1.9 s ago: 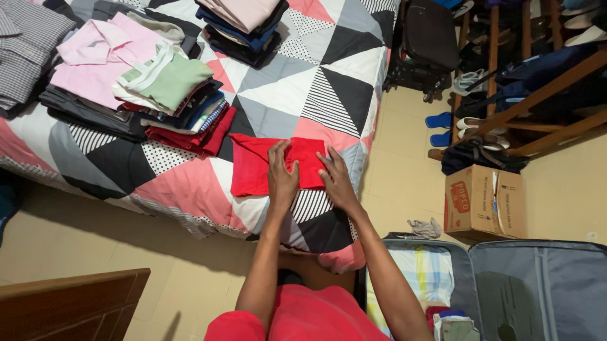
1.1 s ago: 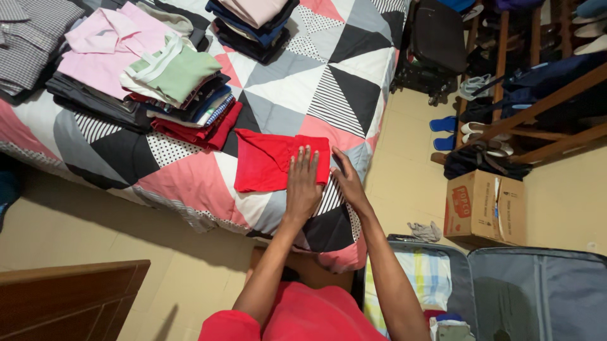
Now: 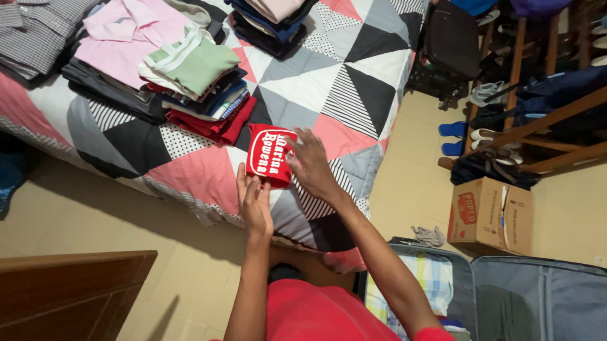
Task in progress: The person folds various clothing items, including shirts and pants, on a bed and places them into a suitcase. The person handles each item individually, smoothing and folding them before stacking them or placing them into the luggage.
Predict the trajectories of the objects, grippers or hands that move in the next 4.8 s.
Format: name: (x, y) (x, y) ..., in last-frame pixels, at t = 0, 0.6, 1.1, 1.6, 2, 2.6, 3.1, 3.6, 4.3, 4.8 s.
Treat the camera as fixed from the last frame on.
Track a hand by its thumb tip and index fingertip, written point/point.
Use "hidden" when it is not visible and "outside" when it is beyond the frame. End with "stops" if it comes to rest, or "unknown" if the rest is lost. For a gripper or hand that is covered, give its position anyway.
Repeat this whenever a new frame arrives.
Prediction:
red T-shirt with white lettering: (271, 154) (274, 152) (319, 161) (328, 174) (328, 174) (332, 172) (336, 173) (330, 174) (289, 110) (187, 53)
left hand: (253, 179)/(241, 163) (241, 176)/(237, 163) (303, 158)/(289, 135) (308, 161)/(303, 147) (319, 156)/(313, 145) (338, 167)/(336, 152) (347, 173)/(345, 151) (330, 166)/(312, 144) (275, 108)/(259, 96) (175, 54)/(158, 42)
right hand: (288, 161)/(287, 138) (265, 194)/(261, 151) (347, 155)/(334, 151) (370, 177)/(367, 170) (363, 169)/(364, 169) (359, 171)/(369, 162) (361, 174)/(374, 162) (357, 176)/(370, 163) (370, 171)/(367, 164) (369, 171)/(364, 165)

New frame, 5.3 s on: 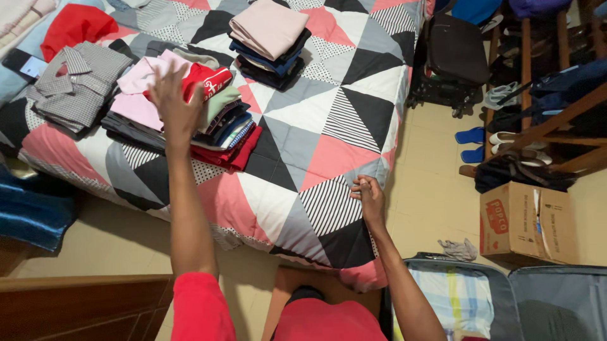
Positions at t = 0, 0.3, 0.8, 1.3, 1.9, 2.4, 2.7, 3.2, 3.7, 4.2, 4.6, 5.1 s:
red T-shirt with white lettering: (199, 83) (200, 95) (202, 97) (202, 91) (207, 88) (208, 87) (192, 95) (192, 95) (192, 95) (192, 95) (192, 95) (188, 105)
left hand: (202, 85)/(184, 63) (228, 114)/(214, 95) (232, 117)/(216, 98) (228, 105)/(208, 84) (210, 95)/(196, 78) (191, 65)/(179, 55) (139, 91)/(131, 86) (177, 151)/(165, 148) (184, 160)/(179, 163) (192, 149)/(182, 148) (174, 149)/(172, 148) (161, 122)/(139, 129)
right hand: (364, 181)/(358, 177) (364, 180)/(356, 178) (361, 179)/(354, 178) (363, 181)/(356, 180) (364, 181)/(357, 181) (364, 181)/(357, 181) (360, 179)/(354, 179) (274, 101)/(275, 92) (218, 72)/(218, 83) (228, 92)/(226, 94) (228, 99)/(224, 104) (225, 102)/(218, 108)

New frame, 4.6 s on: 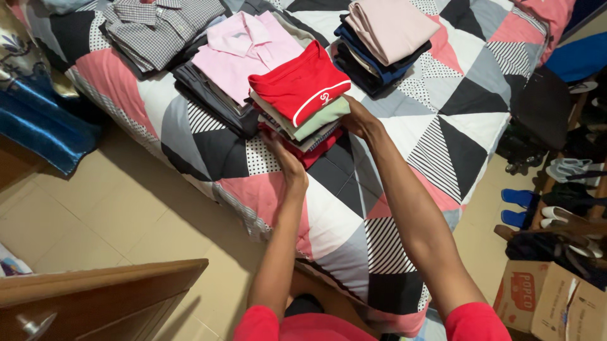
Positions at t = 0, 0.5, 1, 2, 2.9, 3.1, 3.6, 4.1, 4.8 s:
left hand: (272, 133)/(259, 127) (284, 106)/(249, 101) (287, 109)/(250, 100) (291, 81)/(294, 70) (295, 137)/(301, 120) (377, 175)/(386, 167) (487, 309)/(492, 298) outside outside
right hand: (332, 95)/(321, 97) (329, 98)/(315, 99) (337, 95)/(325, 92) (302, 107)/(294, 86) (374, 129)/(377, 103) (411, 172)/(414, 151) (489, 325)/(483, 311) outside outside

